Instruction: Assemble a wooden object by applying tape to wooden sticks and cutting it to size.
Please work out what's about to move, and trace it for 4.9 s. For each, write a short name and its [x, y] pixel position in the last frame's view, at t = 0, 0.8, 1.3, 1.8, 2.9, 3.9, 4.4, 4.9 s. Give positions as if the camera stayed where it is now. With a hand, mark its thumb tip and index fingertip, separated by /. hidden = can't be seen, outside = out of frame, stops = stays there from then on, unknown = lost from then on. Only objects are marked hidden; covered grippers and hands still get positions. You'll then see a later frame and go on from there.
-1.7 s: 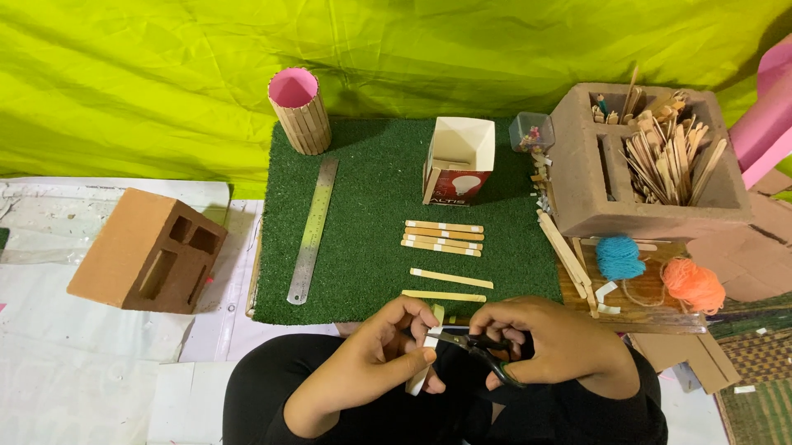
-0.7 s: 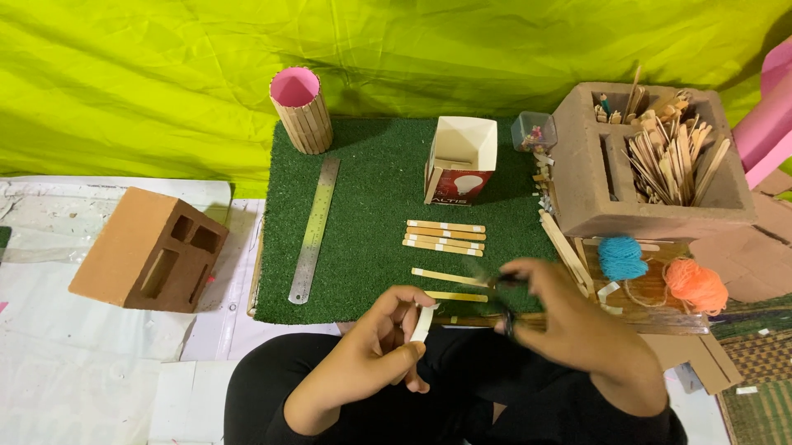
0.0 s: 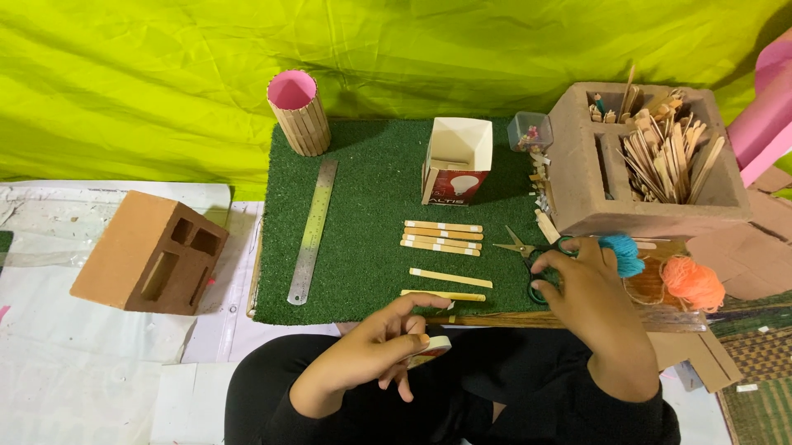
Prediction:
roll of white tape: [426, 351] [429, 343] [422, 330] [421, 330] [421, 330] [423, 340] [425, 336] [426, 306]
left hand: [429, 336]/[449, 308] [430, 333]/[444, 283] [419, 323]/[423, 269] [417, 324]/[421, 268] [416, 323]/[422, 268] [427, 324]/[445, 324] [425, 323]/[441, 313] [440, 341]/[437, 293]
right hand: [540, 285]/[537, 274] [463, 295]/[462, 300] [456, 278]/[455, 285] [454, 281]/[454, 287] [450, 280]/[458, 291] [461, 265]/[460, 262] [468, 297]/[464, 299] [447, 328]/[440, 317]

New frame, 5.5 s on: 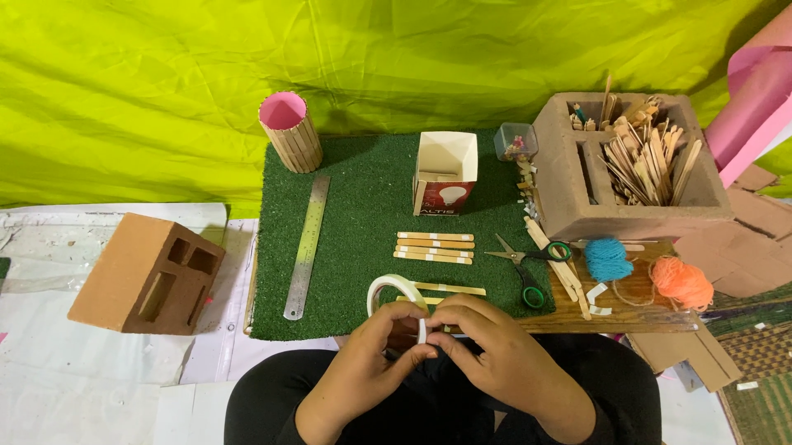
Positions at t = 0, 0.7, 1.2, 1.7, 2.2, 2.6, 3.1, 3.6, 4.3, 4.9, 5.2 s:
green-handled scissors: [521, 258] [521, 258] [521, 258] [520, 259] [520, 258] [531, 264] [464, 320] [458, 341] stops
roll of white tape: [397, 309] [404, 307] [415, 330] [409, 329] [409, 329] [408, 331] [403, 331] [411, 324] [415, 325] stops
left hand: [433, 351]/[428, 318] [432, 347]/[434, 321] [413, 343]/[412, 332] [407, 331]/[406, 316] [409, 332]/[410, 312] [409, 331]/[411, 313] [408, 333]/[407, 314] [413, 337]/[414, 323] [418, 344]/[419, 333] [424, 346]/[424, 334] [425, 348]/[425, 334]
right hand: [432, 339]/[426, 328] [434, 338]/[431, 324] [509, 288]/[501, 263] [529, 297]/[526, 253] [529, 291]/[537, 245] [546, 284]/[538, 259] [484, 362]/[457, 309] [483, 367]/[454, 330] [485, 372]/[459, 339] stops

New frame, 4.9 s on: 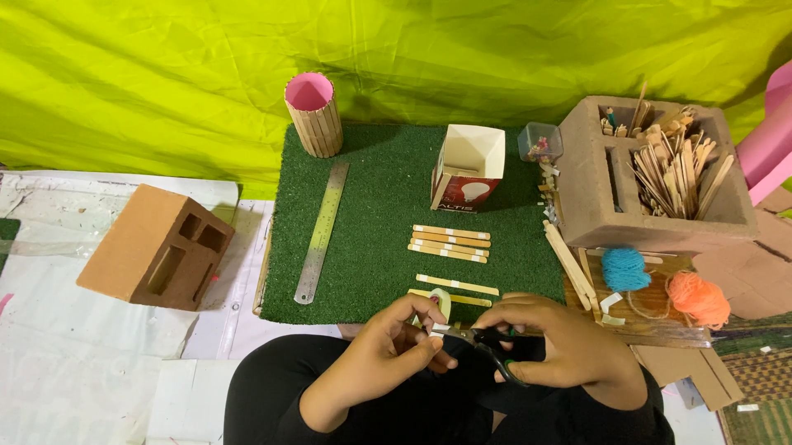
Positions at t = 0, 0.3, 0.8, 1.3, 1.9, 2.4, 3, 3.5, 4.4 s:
green-handled scissors: [478, 337] [478, 337] [477, 338] [480, 337] [528, 265] [552, 256] stops
roll of white tape: [437, 321] [437, 322] [437, 322] [437, 322] [433, 337] [441, 359] stops
left hand: [440, 340]/[441, 328] [441, 342]/[442, 327] [441, 340]/[442, 327] [440, 342]/[442, 327] [435, 343]/[452, 304] [443, 348]/[470, 306] [447, 346]/[471, 308] [441, 351]/[449, 280] [441, 348]/[443, 277]
right hand: [496, 367]/[473, 338] [500, 365]/[473, 336] [495, 372]/[473, 341] [493, 365]/[472, 339] [539, 309]/[532, 254] [567, 284]/[555, 282] [485, 306]/[478, 306] [508, 284]/[506, 291] [494, 289]/[493, 297]

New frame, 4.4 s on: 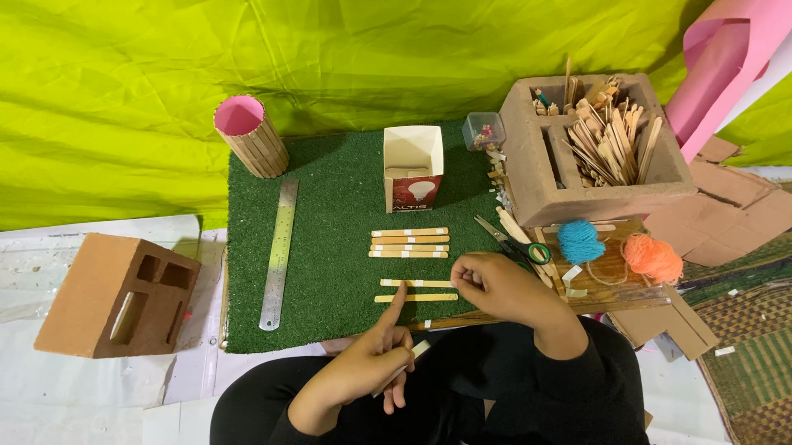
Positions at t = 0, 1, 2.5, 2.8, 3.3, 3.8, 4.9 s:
roll of white tape: [410, 361] [412, 358] [410, 362] [410, 361] [399, 388] [400, 374] [406, 380]
wooden craft stick: [422, 283] [422, 283] [404, 257] stops
wooden craft stick: [416, 298] [416, 298] [416, 298] [415, 297] [415, 291] [415, 286] [415, 272]
left hand: [409, 352]/[404, 280] [410, 353]/[403, 279] [415, 355]/[434, 318] [399, 375]/[420, 340] [381, 414]/[411, 371] [394, 384]/[422, 328] [408, 386]/[423, 303]
right hand: [456, 284]/[457, 292] [455, 284]/[458, 289] [433, 250]/[423, 245] [432, 307]/[427, 293] [432, 298]/[435, 300] [436, 283]/[423, 283] [452, 274]/[435, 263]

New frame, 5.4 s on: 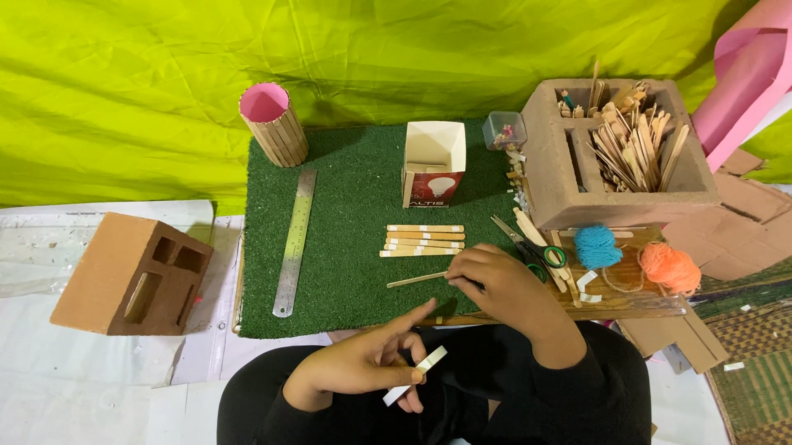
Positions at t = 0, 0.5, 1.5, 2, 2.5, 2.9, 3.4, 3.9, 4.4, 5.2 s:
green-handled scissors: [523, 245] [523, 245] [523, 245] [523, 245] [523, 245] [525, 249] [540, 258] [485, 330] [464, 340] [468, 342]
roll of white tape: [416, 375] [416, 375] [412, 361] [418, 340] [412, 310] [389, 307] [398, 321] [409, 328] [418, 333] [422, 333]
left hand: [421, 379]/[436, 301] [421, 379]/[436, 301] [422, 356]/[413, 276] [417, 370]/[420, 294] [421, 344]/[413, 322] [382, 309]/[377, 300] [396, 321]/[394, 302] [410, 333]/[407, 314] [419, 347]/[422, 327] [424, 348]/[424, 331]
right hand: [452, 283]/[449, 282] [457, 288]/[448, 275] [465, 271]/[465, 273] [454, 315]/[441, 305] [432, 334]/[415, 319] [532, 274]/[525, 247] [541, 281]/[547, 253] [496, 371]/[462, 313] [481, 373]/[450, 346] [491, 373]/[460, 348]

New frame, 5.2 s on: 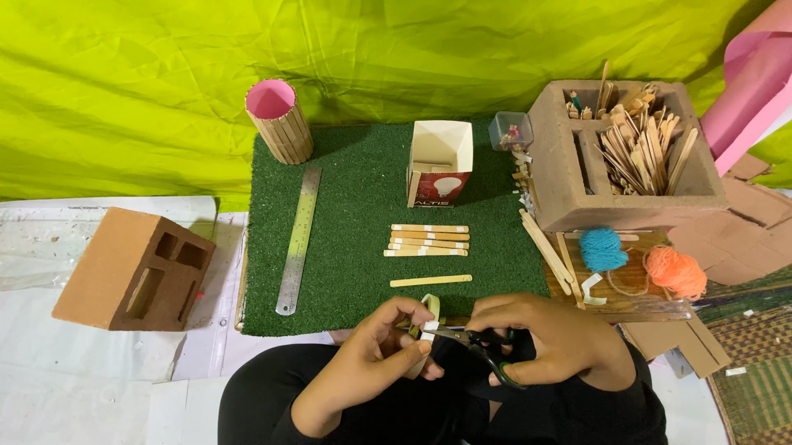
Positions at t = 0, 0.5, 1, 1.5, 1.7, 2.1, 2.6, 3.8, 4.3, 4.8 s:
green-handled scissors: [473, 340] [473, 341] [460, 338] [504, 267] [535, 247] [538, 254] [530, 259] stops
roll of white tape: [426, 330] [426, 330] [424, 331] [417, 333] [423, 343] [416, 350] [410, 354] [412, 344] [412, 334] [413, 332]
left hand: [428, 345]/[428, 328] [429, 348]/[432, 329] [428, 349]/[436, 316] [415, 334]/[418, 309] [419, 341]/[429, 314] [417, 330]/[433, 290] [416, 317]/[437, 290] [412, 326]/[409, 265] [408, 329]/[408, 274] [412, 331]/[416, 278]
right hand: [495, 371]/[464, 346] [494, 363]/[457, 346] [486, 370]/[453, 333] [498, 302]/[504, 260] [544, 273]/[535, 265] [553, 286]/[525, 272] [515, 282]/[518, 277] [440, 283]/[445, 289] [435, 282]/[438, 288] [431, 278]/[443, 287]

